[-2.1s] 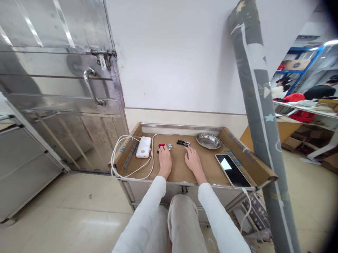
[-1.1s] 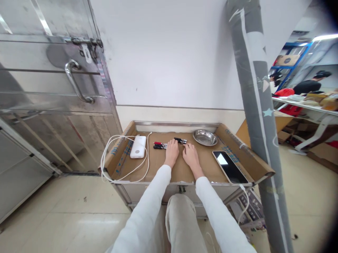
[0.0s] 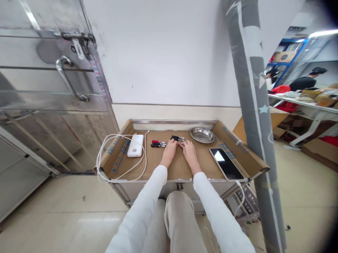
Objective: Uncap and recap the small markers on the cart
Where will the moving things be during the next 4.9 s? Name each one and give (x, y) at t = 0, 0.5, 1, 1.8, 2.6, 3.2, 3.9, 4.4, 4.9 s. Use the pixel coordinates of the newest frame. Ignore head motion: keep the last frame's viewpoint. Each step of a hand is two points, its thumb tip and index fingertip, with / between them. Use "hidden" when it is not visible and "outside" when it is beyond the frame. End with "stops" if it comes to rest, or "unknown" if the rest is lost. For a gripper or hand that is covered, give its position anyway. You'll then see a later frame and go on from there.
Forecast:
black-capped marker: (178, 141) (177, 142) (179, 146) (165, 143) (158, 148) stops
black-capped marker: (178, 138) (178, 138) (178, 138) (178, 138) (179, 138) (180, 139) (178, 145) stops
left hand: (177, 145)/(178, 145) (176, 145)/(178, 144) (181, 147)/(181, 145) (168, 145)/(167, 145) (168, 148)/(167, 145) (176, 149)/(176, 148) (173, 147)/(174, 147) (174, 147)/(176, 148) (173, 148)/(177, 145)
right hand: (182, 145)/(181, 146) (181, 146)/(180, 146) (187, 143)/(185, 143) (179, 150)/(178, 137) (180, 144)/(177, 140) (183, 145)/(179, 142) (180, 148)/(179, 146) (182, 147)/(181, 148) (180, 148)/(178, 148)

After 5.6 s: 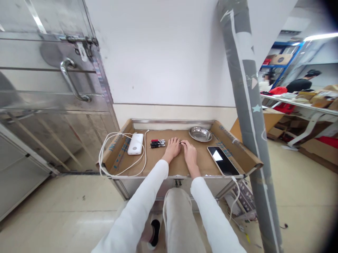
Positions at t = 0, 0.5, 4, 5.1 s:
black-capped marker: (179, 143) (174, 147) (158, 147) (158, 147)
black-capped marker: hidden hidden (161, 145) (174, 140)
left hand: (179, 145)/(179, 141) (170, 148)/(170, 147) (151, 223)/(157, 217) (171, 141)/(172, 137)
right hand: (183, 143)/(180, 143) (182, 146)/(180, 145) (162, 151)/(161, 149) (181, 141)/(179, 140)

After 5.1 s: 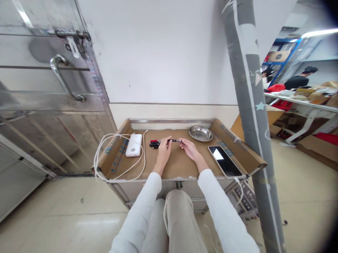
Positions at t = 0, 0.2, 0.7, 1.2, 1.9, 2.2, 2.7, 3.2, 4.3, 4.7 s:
black-capped marker: (158, 148) (158, 148) (158, 148) (158, 148) (158, 148) (158, 148) (161, 149) (174, 146) (172, 145) (174, 146)
left hand: (171, 142)/(172, 138) (167, 141)/(168, 138) (170, 144)/(172, 143) (172, 146)/(175, 145) (169, 142)/(171, 141) (166, 144)/(166, 141) (163, 149)/(161, 147) (175, 148)/(174, 146) (166, 144)/(168, 143) (169, 147)/(172, 146)
right hand: (181, 141)/(179, 140) (180, 143)/(179, 140) (177, 147)/(173, 147) (181, 147)/(175, 147) (180, 146)/(177, 146) (181, 148)/(177, 145) (178, 150)/(173, 144) (178, 149)/(176, 149) (178, 148)/(175, 147) (182, 146)/(178, 145)

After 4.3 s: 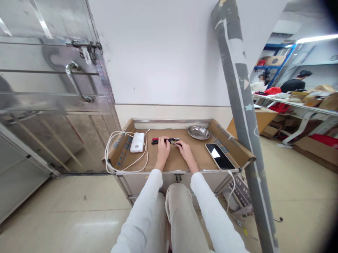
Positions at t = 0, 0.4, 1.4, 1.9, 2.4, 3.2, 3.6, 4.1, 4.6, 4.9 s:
black-capped marker: (157, 143) (157, 143) (157, 143) (157, 143) (157, 143) (157, 143) (157, 143) (158, 143) (170, 143) (173, 143)
left hand: (167, 141)/(169, 140) (170, 143)/(172, 143) (166, 146)/(171, 144) (172, 149)/(175, 150) (171, 145)/(174, 144) (169, 144)/(170, 144) (170, 144)/(171, 145) (162, 146)/(161, 141) (171, 147)/(172, 144) (173, 145)/(172, 142)

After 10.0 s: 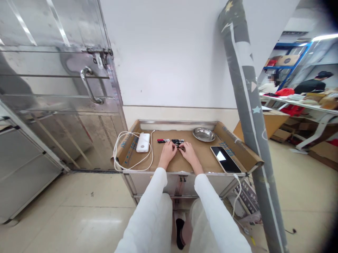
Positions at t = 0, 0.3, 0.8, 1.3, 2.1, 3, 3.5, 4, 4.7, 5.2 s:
black-capped marker: (163, 142) (163, 142) (163, 142) (163, 142) (163, 142) (163, 142) (163, 141) (163, 142) (178, 142) (178, 143)
left hand: (174, 146)/(175, 147) (173, 148)/(173, 148) (171, 148)/(172, 146) (174, 148)/(174, 148) (171, 146)/(172, 146) (172, 147)/(174, 145) (166, 146)/(165, 139) (164, 146)/(165, 144) (175, 147)/(176, 144) (175, 146)/(177, 142)

